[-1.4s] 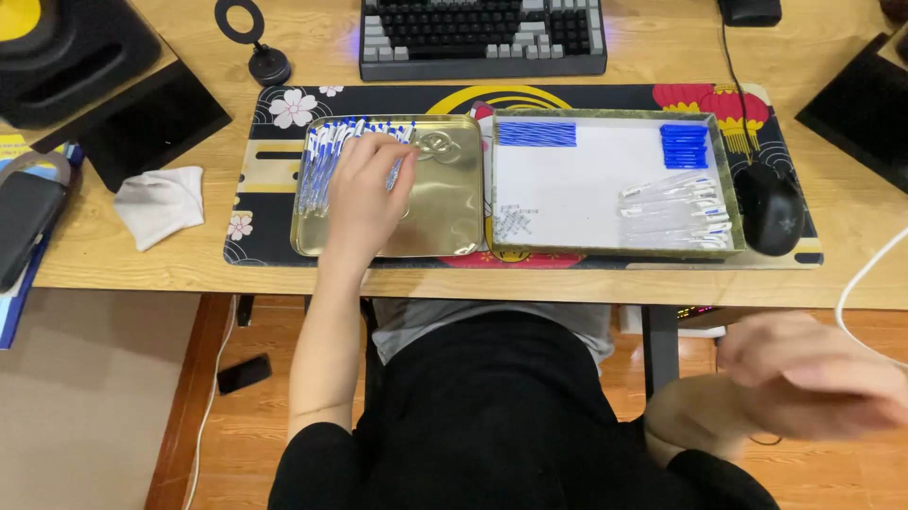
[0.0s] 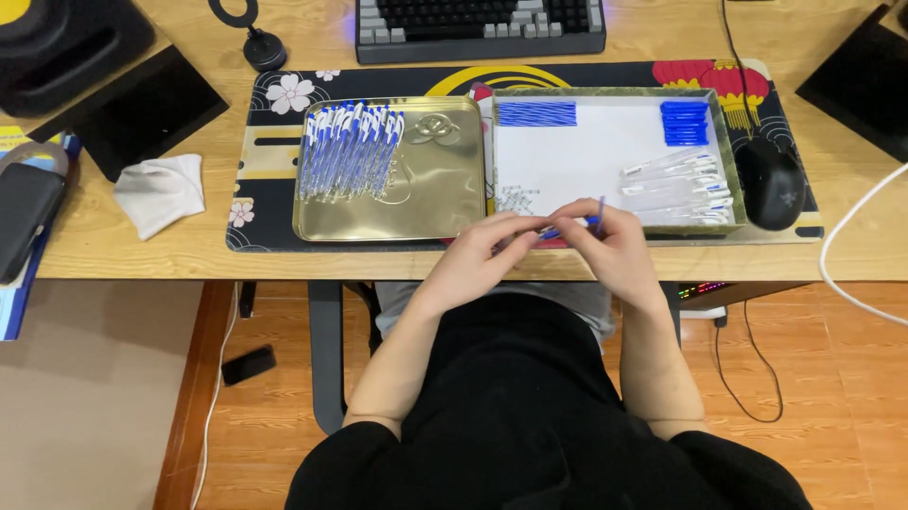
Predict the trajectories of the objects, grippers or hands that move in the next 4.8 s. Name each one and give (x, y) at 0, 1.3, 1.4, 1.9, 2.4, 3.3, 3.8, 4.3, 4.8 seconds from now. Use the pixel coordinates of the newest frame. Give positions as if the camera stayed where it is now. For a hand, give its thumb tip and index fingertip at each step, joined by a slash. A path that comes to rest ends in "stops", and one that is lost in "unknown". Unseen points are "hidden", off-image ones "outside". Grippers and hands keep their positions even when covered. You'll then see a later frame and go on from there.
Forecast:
clear pen barrel with white clip: (546, 231) (510, 220) (504, 219) (479, 222) (489, 201) (503, 202) (507, 205) (525, 223) (517, 227)
thin blue ink refill: (599, 215) (585, 203) (586, 205) (559, 234) (570, 195) (560, 247) (560, 249) (576, 217) (579, 214)
blue pen plunger: hidden (513, 191) (502, 190) (477, 184) (490, 170) (473, 174) (478, 175) (494, 202) (507, 203)
left hand: (535, 236)/(553, 219) (527, 233)/(522, 202) (527, 227)/(524, 204) (505, 218)/(515, 206) (495, 200)/(513, 180) (501, 201)/(506, 185) (511, 207)/(511, 189) (524, 226)/(518, 203) (523, 234)/(523, 213)
right hand: (556, 221)/(548, 217) (581, 199)/(557, 208) (577, 198)/(553, 209) (579, 250)/(551, 235) (556, 221)/(565, 178) (524, 218)/(518, 223) (523, 216)/(514, 218) (537, 216)/(538, 214) (565, 209)/(550, 211)

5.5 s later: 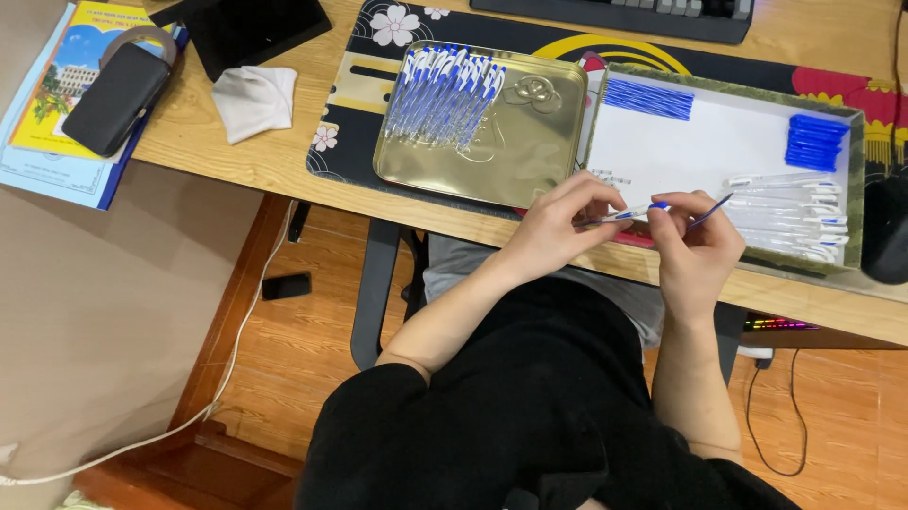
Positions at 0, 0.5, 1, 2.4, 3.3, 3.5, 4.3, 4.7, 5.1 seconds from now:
clear pen barrel with white clip: (617, 217) (618, 220) (628, 223) (631, 225) (596, 204) (595, 184) (702, 157) (816, 126) (707, 141)
thin blue ink refill: (708, 213) (755, 216) (788, 216) hidden (639, 256) (651, 233) (734, 190) (823, 181) (726, 186)
blue pen plunger: (658, 207) (681, 206) (704, 203) (821, 120) (848, 116) (848, 116) hidden hidden hidden
thin blue ink refill: hidden hidden hidden hidden hidden hidden (643, 204) (645, 182) (640, 193)
left hand: (622, 225)/(623, 211) (632, 232)/(632, 213) (631, 241)/(635, 223) (634, 240)/(633, 229) (597, 200)/(606, 155) (581, 172)/(580, 126) (632, 220)/(642, 203) stops
right hand: (656, 204)/(657, 201) (699, 202)/(698, 198) (731, 202)/(724, 192) (823, 122)/(817, 118) (597, 252)/(587, 242) (617, 233)/(605, 209) (676, 168)/(670, 167) (771, 142)/(753, 131) (661, 171)/(662, 164)

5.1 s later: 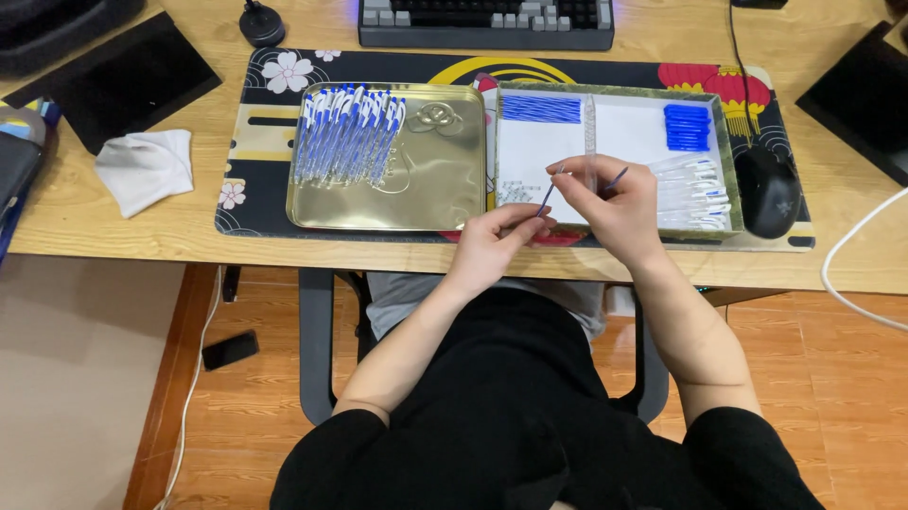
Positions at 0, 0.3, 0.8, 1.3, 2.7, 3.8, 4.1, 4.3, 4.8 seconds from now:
clear pen barrel with white clip: (590, 144) (574, 121) (539, 151) (538, 160) (549, 107) (540, 92) (529, 98) (528, 95) (556, 109)
thin blue ink refill: (614, 181) (588, 173) (554, 163) (548, 169) hidden hidden hidden hidden hidden
thin blue ink refill: (546, 198) (578, 218) (585, 227) (584, 224) (533, 122) (529, 119) (526, 116) hidden hidden
left hand: (541, 221)/(548, 204) (555, 238)/(564, 228) (561, 243)/(571, 229) (562, 244)/(572, 233) (531, 215)/(538, 184) (544, 222)/(558, 206) stops
right hand: (558, 177)/(557, 171) (554, 157)/(553, 149) (540, 178)/(546, 172) (541, 185)/(546, 186) (563, 123)/(581, 132) (548, 117)/(571, 115) (546, 115)/(555, 116) (545, 112)/(553, 110) (570, 127)/(581, 110)

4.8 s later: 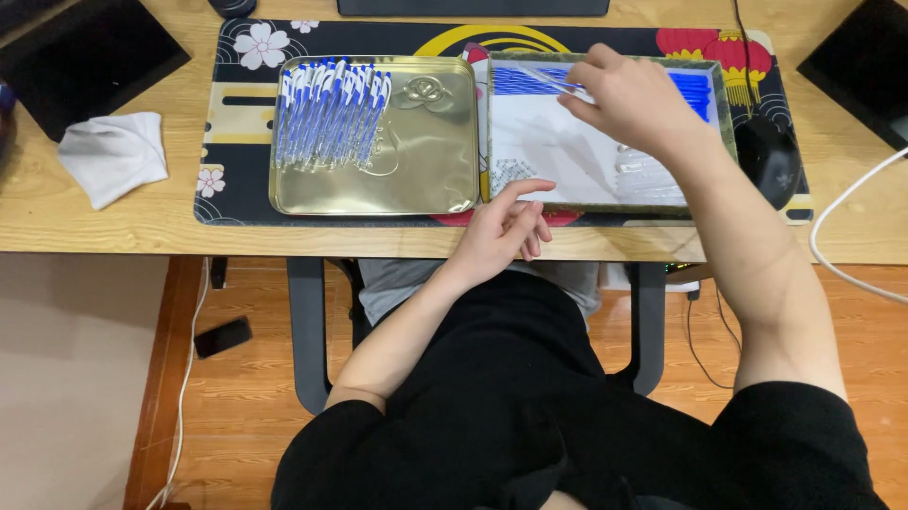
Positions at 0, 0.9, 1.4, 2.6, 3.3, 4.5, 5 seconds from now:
clear pen barrel with white clip: (550, 81) (681, 138) (658, 142) stops
thin blue ink refill: hidden (694, 124) (744, 98) (752, 166) (732, 176) (594, 207) (596, 206)
blue pen plunger: hidden hidden hidden hidden hidden (387, 100) (403, 116)
black computer mouse: (769, 159) (769, 159) (769, 159) (763, 158) hidden (777, 185) (777, 185)
left hand: (539, 208)/(555, 190) (548, 209)/(561, 189) (544, 211)/(560, 192) (545, 214)/(563, 214) (392, 144)/(382, 134) (427, 164)/(422, 153) (429, 168)/(418, 173)
right hand: (564, 100)/(575, 81) (688, 148)/(689, 143) (734, 97)/(719, 101) (760, 153)/(760, 132) (725, 148)/(706, 126) (577, 179)/(537, 186) (580, 180)/(541, 187)

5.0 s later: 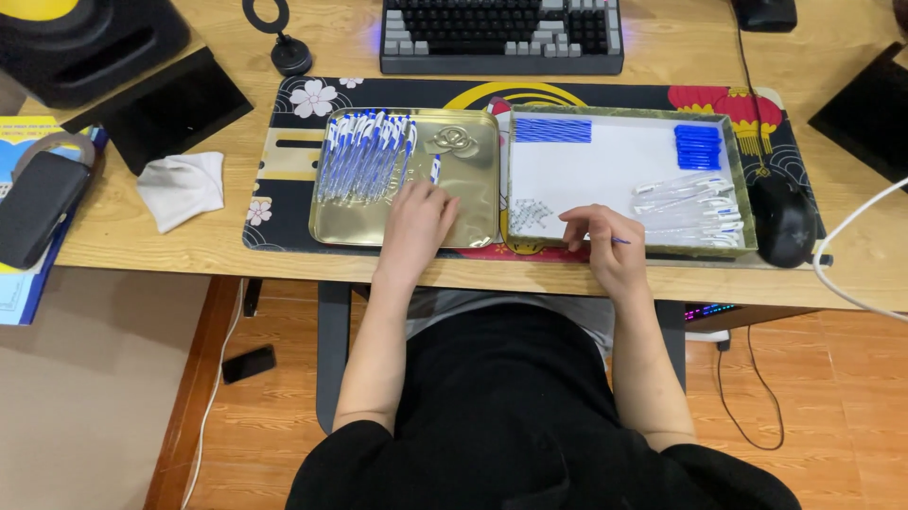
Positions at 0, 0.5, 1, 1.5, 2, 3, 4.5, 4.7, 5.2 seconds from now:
thin blue ink refill: (613, 239) (614, 220) (579, 231) (585, 231) (555, 271) (582, 239) (629, 230) (621, 229) (733, 158)
clear pen barrel with white clip: (434, 176) (447, 179) (528, 237) (518, 231) (510, 227) (524, 226) (529, 247) (526, 248) (521, 227)
blue pen plunger: (437, 157) (457, 156) (531, 222) (524, 198) (481, 185) (518, 214) (570, 233) (564, 233) (682, 150)
left hand: (458, 203)/(448, 207) (445, 191)/(447, 163) (529, 251)/(533, 226) (522, 230)/(525, 212) (507, 212)/(503, 195) (539, 239)/(527, 213) (554, 250)/(554, 236) (548, 250)/(549, 237) (533, 230)/(525, 262)
right hand: (596, 215)/(560, 222) (622, 204)/(576, 200) (595, 213)/(560, 237) (576, 224)/(549, 228) (524, 240)/(517, 225) (546, 231)/(534, 230) (580, 226)/(579, 217) (574, 231)/(572, 218) (680, 147)/(682, 143)

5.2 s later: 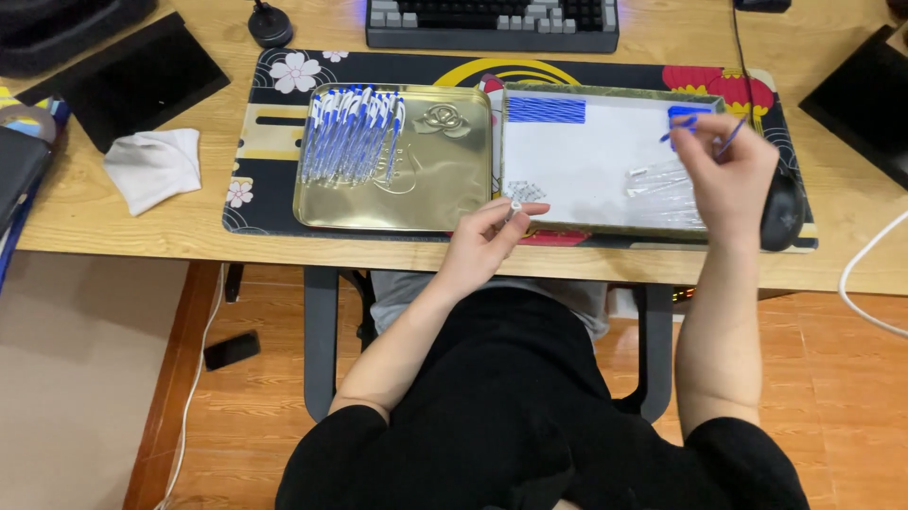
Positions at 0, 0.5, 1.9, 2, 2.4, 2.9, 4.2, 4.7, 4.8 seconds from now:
thin blue ink refill: (728, 140) hidden (599, 217) (632, 186) (596, 177) (663, 95) (551, 148) (551, 164) (554, 178)
clear pen barrel with white clip: (514, 210) (503, 203) (498, 212) (529, 189) (553, 152) (604, 62) (554, 124) (562, 151) (581, 165)
blue pen plunger: (678, 130) (690, 100) (681, 115) (681, 115) (681, 115) hidden hidden hidden hidden
thin blue ink refill: hidden hidden hidden hidden (536, 177) (552, 167) (465, 158) (480, 151) (491, 156)
left hand: (526, 213)/(517, 246) (513, 205)/(512, 239) (453, 193)/(475, 190) (476, 190)/(486, 181) (517, 202)/(520, 188) (527, 214)/(535, 205) (482, 195)/(492, 193) (494, 192)/(502, 187) (500, 191)/(504, 187)
right hand: (675, 128)/(677, 124) (690, 109)/(712, 108) (542, 224)/(530, 219) (570, 190)/(558, 180) (539, 179)/(531, 174) (590, 89)/(570, 95) (544, 165)/(547, 160) (525, 159)/(520, 154) (510, 170)/(492, 160)

